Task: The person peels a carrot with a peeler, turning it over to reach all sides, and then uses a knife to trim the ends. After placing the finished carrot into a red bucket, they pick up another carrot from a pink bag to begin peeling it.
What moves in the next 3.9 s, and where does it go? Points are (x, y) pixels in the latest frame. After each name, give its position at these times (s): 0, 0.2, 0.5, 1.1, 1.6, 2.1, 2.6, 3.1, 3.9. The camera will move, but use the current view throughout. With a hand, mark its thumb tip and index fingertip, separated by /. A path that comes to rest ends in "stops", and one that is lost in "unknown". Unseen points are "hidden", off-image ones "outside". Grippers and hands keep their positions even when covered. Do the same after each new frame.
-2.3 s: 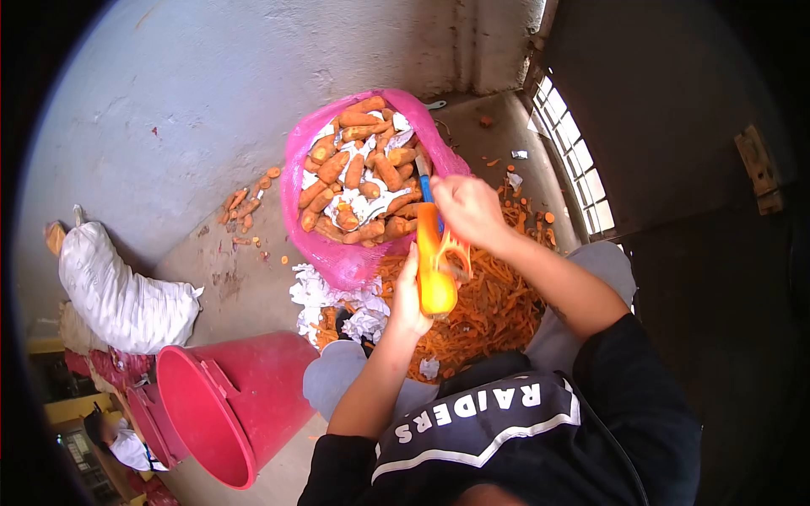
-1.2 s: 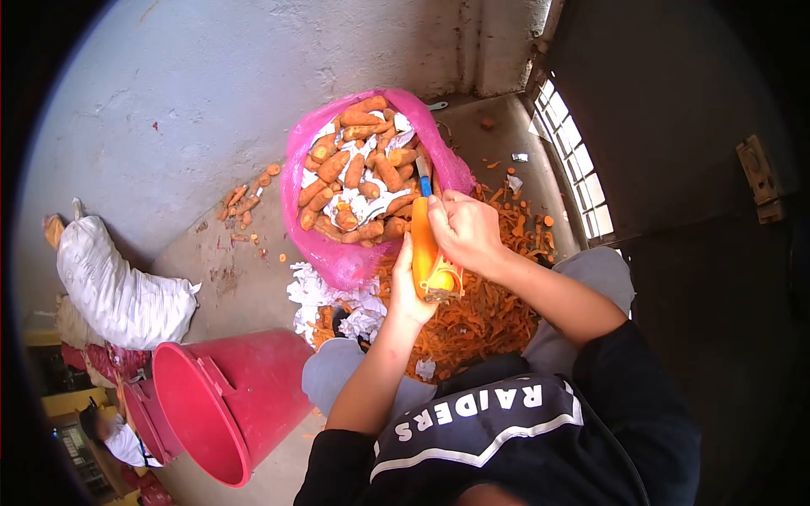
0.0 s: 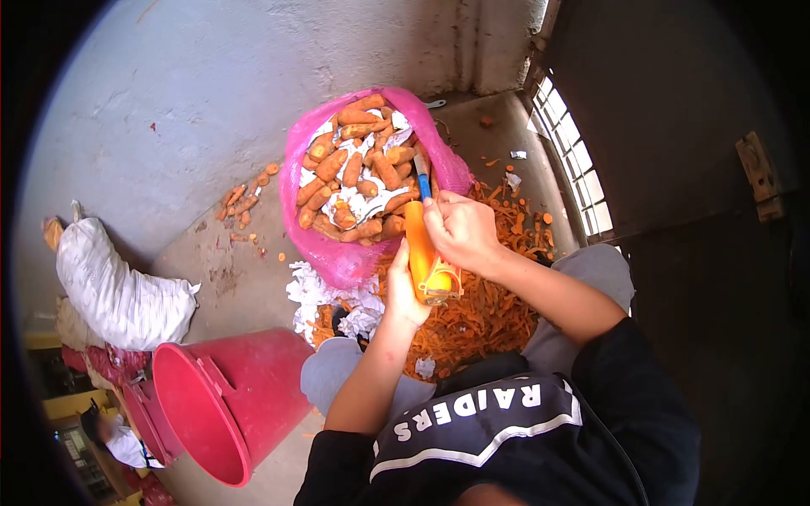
peeled carrot: (421, 253) (424, 254) (442, 267) (424, 257) (448, 270) (424, 255) (438, 264) (421, 250) (448, 268)
orange Y-shaped peeler: (443, 268) (441, 261) (462, 183) (437, 269) (473, 171) (445, 275) (454, 210) (445, 266) (475, 167)
left hand: (403, 238)/(429, 230) (409, 238)/(436, 234) (419, 251)/(446, 252) (404, 243)/(426, 235) (429, 262)/(449, 259) (406, 240)/(433, 232) (418, 250)/(441, 247) (400, 242)/(427, 232) (428, 259)/(445, 253)
right hand: (429, 202)/(442, 224) (430, 198)/(442, 218) (481, 125)/(480, 146) (420, 205)/(434, 227) (490, 116)/(491, 140) (424, 210)/(432, 230) (456, 142)/(468, 167) (429, 199)/(440, 223) (499, 110)/(497, 138)

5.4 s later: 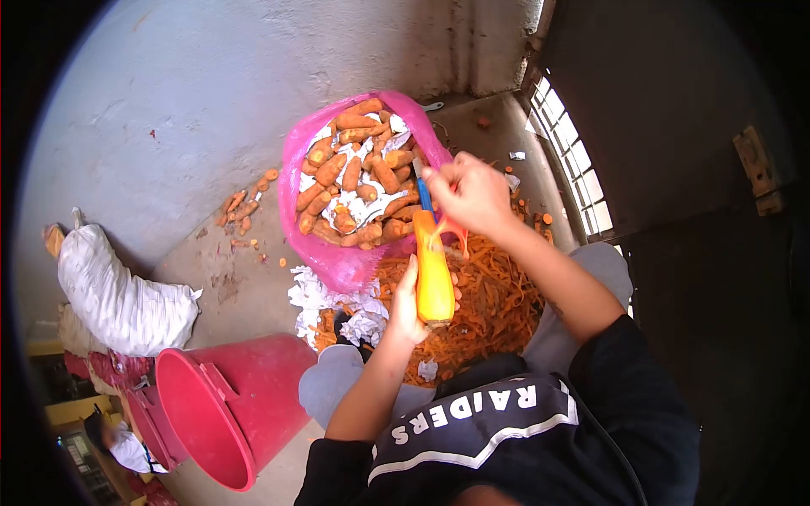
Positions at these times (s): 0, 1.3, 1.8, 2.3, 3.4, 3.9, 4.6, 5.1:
peeled carrot: (432, 269) (438, 280) (434, 282) (428, 275) (448, 279) (427, 268) (426, 270) (446, 276)
orange Y-shaped peeler: (451, 229) (443, 249) (454, 210) (440, 271) (466, 181) (438, 282) (449, 240) (466, 181)
left hand: (409, 258)/(444, 259) (418, 268)/(446, 271) (416, 272)/(441, 273) (412, 264)/(437, 261) (425, 275)/(447, 279) (407, 263)/(434, 263) (405, 264)/(435, 266) (425, 273)/(451, 277)
right hand: (430, 176)/(440, 189) (429, 187)/(440, 206) (459, 147)/(467, 171) (422, 208)/(437, 226) (481, 120)/(488, 143) (421, 219)/(436, 238) (450, 170)/(460, 195) (485, 122)/(485, 143)

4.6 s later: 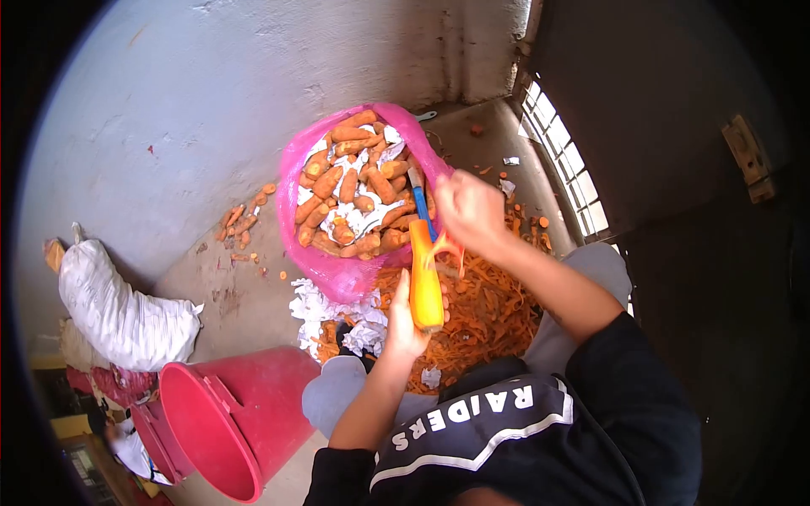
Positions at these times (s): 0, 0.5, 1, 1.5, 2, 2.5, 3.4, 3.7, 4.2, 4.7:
peeled carrot: (424, 277) (444, 282) (425, 276) (436, 286) (433, 285) (433, 284) (442, 285) (426, 274) (443, 285) (431, 277)
orange Y-shaped peeler: (445, 247) (460, 189) (442, 275) (473, 174) (439, 248) (471, 182) (478, 164) (440, 274) (476, 166) (442, 295)
left hand: (403, 272)/(432, 273) (423, 280)/(449, 283) (406, 269)/(435, 273) (417, 281)/(447, 277) (414, 278)/(441, 278) (413, 280)/(438, 287) (422, 279)/(456, 278) (403, 266)/(434, 265) (422, 280)/(446, 285) (402, 267)/(437, 268)
right hand: (443, 178)/(454, 202) (476, 130)/(477, 150) (425, 212)/(439, 231) (494, 116)/(490, 141) (427, 189)/(440, 207) (483, 127)/(477, 154) (500, 111)/(498, 141) (418, 212)/(431, 232) (490, 114)/(490, 139) (418, 235)/(433, 254)

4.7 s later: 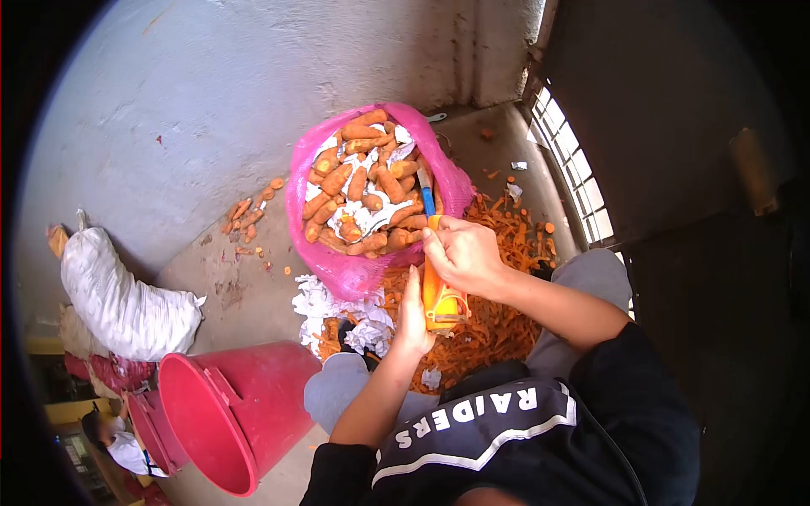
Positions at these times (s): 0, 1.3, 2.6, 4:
orange Y-shaped peeler: (449, 295) (463, 239) (455, 224) (441, 284)
left hand: (410, 265)/(444, 268) (467, 309)/(444, 265) (448, 298)/(445, 280) (406, 260)/(434, 256)
right hand: (428, 234)/(442, 254) (455, 170)/(468, 195) (450, 159)/(462, 182) (421, 226)/(437, 242)

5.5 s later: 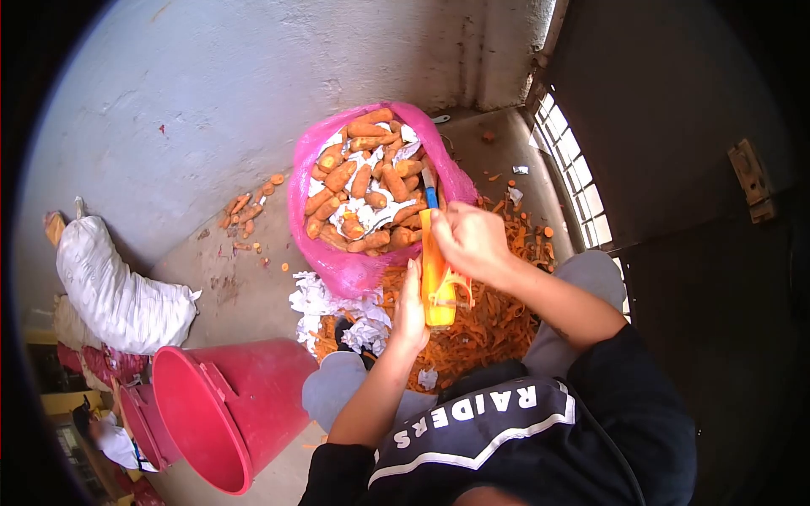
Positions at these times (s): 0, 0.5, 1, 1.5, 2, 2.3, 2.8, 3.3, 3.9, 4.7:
peeled carrot: (435, 269) (451, 283) (433, 272) (446, 283) (437, 280) (448, 287) (426, 272) (444, 285) (431, 271) (433, 271)
orange Y-shaped peeler: (454, 280) (481, 172) (450, 292) (476, 182) (446, 290) (466, 187) (447, 284) (468, 189) (449, 281) (443, 263)
left hand: (407, 261)/(435, 249) (429, 276)/(443, 261) (411, 261)/(440, 261) (426, 272)/(448, 269) (421, 265)/(439, 265) (428, 272)/(445, 271) (407, 258)/(435, 258) (424, 271)/(448, 276) (418, 252)/(442, 249) (414, 258)/(437, 254)
right hand: (436, 217)/(451, 237) (495, 118)/(497, 139) (429, 229)/(446, 247) (487, 127)/(490, 153) (431, 225)/(442, 243) (489, 125)/(494, 148) (422, 224)/(438, 241) (498, 128)/(493, 153) (425, 223)/(439, 242) (429, 203)/(441, 223)

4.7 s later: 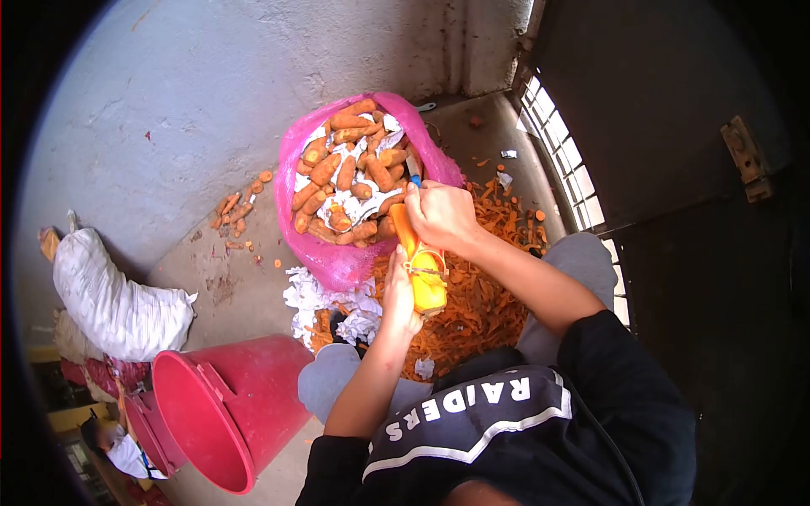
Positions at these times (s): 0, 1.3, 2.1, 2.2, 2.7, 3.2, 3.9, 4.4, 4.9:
peeled carrot: (418, 259) (416, 256) (422, 259) (421, 260) (438, 274) (422, 261) (443, 279) (432, 274) (435, 275)
orange Y-shaped peeler: (427, 250) (433, 268) (444, 250) (444, 259) (475, 157) (444, 272) (470, 162) (439, 240) (452, 231)
left hand: (397, 247)/(421, 242) (395, 243)/(422, 237) (402, 250)/(436, 248) (403, 248)/(437, 249) (424, 260)/(459, 258) (397, 249)/(432, 245) (423, 269)/(442, 258) (414, 269)/(428, 253) (417, 270)/(433, 254)
right hand: (409, 190)/(423, 210) (410, 207)/(428, 226) (427, 182)/(439, 202) (425, 195)/(438, 213) (496, 104)/(493, 132) (423, 204)/(438, 223) (486, 99)/(486, 129) (428, 172)/(443, 193) (451, 156)/(458, 183)

